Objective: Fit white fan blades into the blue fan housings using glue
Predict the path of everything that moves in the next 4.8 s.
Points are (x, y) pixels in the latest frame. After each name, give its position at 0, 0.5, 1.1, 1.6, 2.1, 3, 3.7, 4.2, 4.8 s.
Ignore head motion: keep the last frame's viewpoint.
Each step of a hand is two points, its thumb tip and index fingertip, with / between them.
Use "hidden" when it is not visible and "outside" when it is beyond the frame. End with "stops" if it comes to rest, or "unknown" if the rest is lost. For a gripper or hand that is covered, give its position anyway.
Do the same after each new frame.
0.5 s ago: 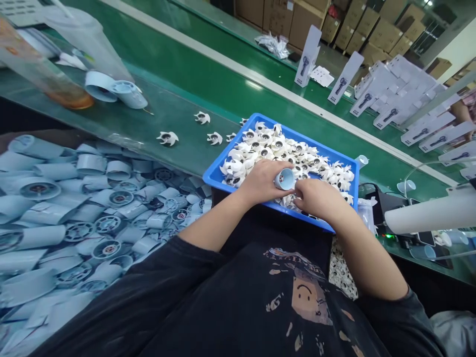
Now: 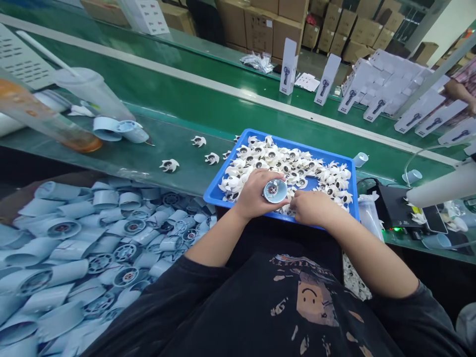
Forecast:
light blue fan housing: (275, 190) (274, 192) (275, 197) (301, 212) (297, 221) (299, 230) (295, 222) (296, 221) (303, 233)
white fan blade: hidden hidden hidden (328, 212) (309, 217) hidden (298, 222) (298, 222) (305, 235)
left hand: (289, 202)/(283, 180) (290, 204)/(283, 181) (289, 202)/(283, 185) (306, 224)/(310, 197) (307, 230)/(313, 205) (300, 229)/(315, 213) (303, 240)/(304, 205) (302, 237)/(305, 205) (306, 250)/(314, 215)
right hand: (298, 212)/(292, 210) (311, 210)/(303, 211) (317, 211)/(309, 214) (336, 211)/(322, 210) (315, 223)/(308, 215) (295, 227)/(294, 222) (307, 258)/(301, 230) (298, 252)/(297, 219) (296, 264)/(293, 233)

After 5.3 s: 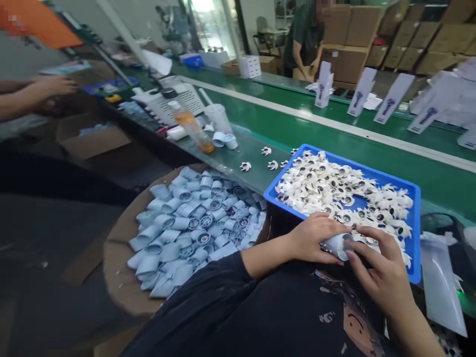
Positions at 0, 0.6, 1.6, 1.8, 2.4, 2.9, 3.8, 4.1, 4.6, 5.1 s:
light blue fan housing: (337, 246) (343, 246) (322, 247) (315, 240) (322, 244) (324, 243) (321, 257) (312, 232) (309, 232) (317, 236)
white fan blade: hidden hidden (343, 248) (353, 247) (359, 247) (357, 244) (332, 228) (315, 207) (312, 203) (319, 205)
left hand: (347, 265)/(351, 231) (340, 247)/(354, 237) (328, 264)/(336, 241) (319, 262)/(332, 230) (320, 274)/(335, 230) (321, 273)/(338, 231) (314, 283)/(337, 248) (312, 252)/(319, 218) (311, 259)/(321, 218) (324, 258)/(332, 219)
right hand: (350, 251)/(346, 244) (342, 247)/(345, 243) (344, 253)/(343, 246) (352, 254)/(351, 244) (369, 254)/(355, 244) (367, 251)/(353, 240) (345, 235)/(337, 231) (363, 228)/(356, 227) (371, 228)/(364, 232) (340, 250)/(334, 237)

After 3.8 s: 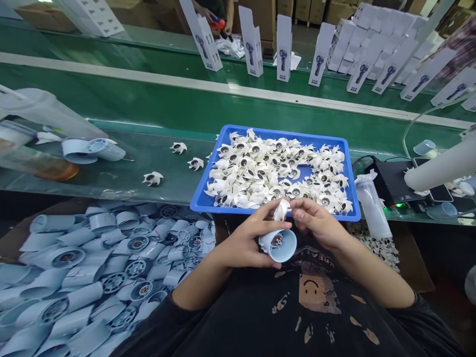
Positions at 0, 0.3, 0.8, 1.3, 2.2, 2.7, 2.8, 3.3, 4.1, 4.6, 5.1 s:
light blue fan housing: (279, 244) (266, 220) (254, 229) (266, 228) (278, 235) (282, 245) (280, 244) (286, 232) (283, 228) stops
white fan blade: (282, 209) (259, 194) (242, 196) (252, 194) (264, 206) (271, 222) (264, 223) (271, 206) (272, 202) (268, 198) (278, 198)
white fan blade: hidden hidden hidden (273, 235) (283, 239) (287, 249) (288, 252) (292, 236) (288, 231) (283, 229) (281, 231)
left hand: (280, 272)/(292, 227) (271, 241)/(270, 203) (267, 253)/(263, 208) (281, 245)/(274, 204) (293, 247)/(287, 215) (289, 246)/(288, 230) (289, 248)/(286, 234) (294, 244)/(286, 216) (292, 241)/(286, 210) (290, 243)/(282, 204) (283, 259)/(287, 208)
right hand: (294, 212)/(289, 209) (315, 192)/(310, 194) (321, 190)/(317, 195) (289, 235)/(281, 223) (291, 238)/(280, 228) (283, 240)/(283, 239) (285, 239)/(281, 235) (291, 277)/(284, 233) (282, 271)/(275, 228) (286, 259)/(276, 222) (298, 269)/(285, 233)

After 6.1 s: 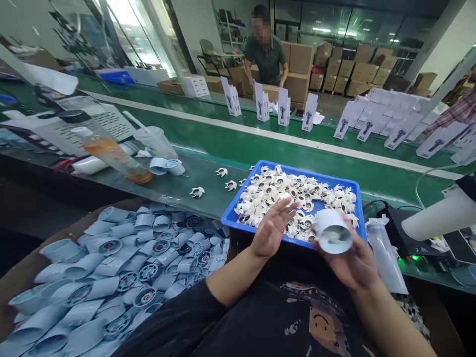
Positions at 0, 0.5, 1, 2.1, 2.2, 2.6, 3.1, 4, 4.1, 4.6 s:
light blue fan housing: (332, 232) (337, 225) (342, 218) (337, 225) (331, 225) (313, 241) (310, 243) (289, 233) (289, 237) (303, 255)
white fan blade: (305, 211) (312, 201) (299, 199) (210, 183) stops
white fan blade: (334, 237) (308, 231) (287, 226) (208, 194) stops
white fan blade: hidden hidden hidden hidden hidden hidden hidden (322, 215) (321, 207) (311, 223)
left hand: (269, 224)/(290, 200) (284, 199)/(309, 198) (285, 204)/(294, 197) (225, 187)/(222, 181) (254, 209)/(254, 192) (322, 258)/(328, 224) (325, 260)/(326, 223) (299, 245)/(298, 223) (300, 251)/(302, 228) (302, 273)/(318, 244)

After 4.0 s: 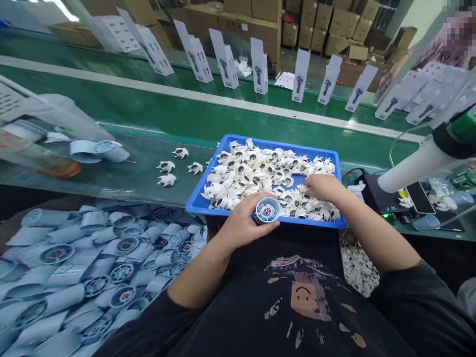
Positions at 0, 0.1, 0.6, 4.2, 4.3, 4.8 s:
light blue fan housing: (266, 210) (267, 215) (280, 231) hidden (276, 212) (312, 190)
white fan blade: (303, 188) (300, 180) (290, 198) (274, 210) (272, 210) (263, 213)
left hand: (278, 221)/(276, 200) (279, 227)/(280, 204) (279, 249)/(296, 218) (268, 187)/(281, 183) (269, 188)/(283, 184) (271, 192)/(276, 189)
right hand: (298, 181)/(303, 185) (297, 183)/(299, 182) (293, 205)/(286, 199) unknown

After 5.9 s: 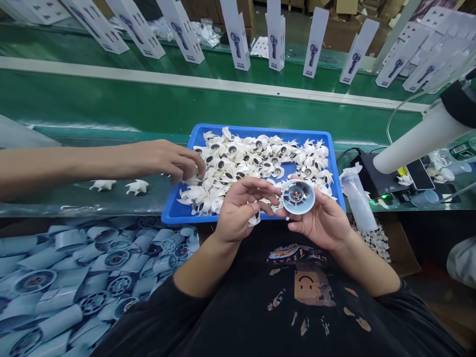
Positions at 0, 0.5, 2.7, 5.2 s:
light blue fan housing: (297, 196) (279, 210) outside hidden
left hand: (267, 204)/(266, 187) (282, 223)/(282, 195) unknown
right hand: (312, 188)/(289, 181) (292, 227)/(286, 191) outside unknown

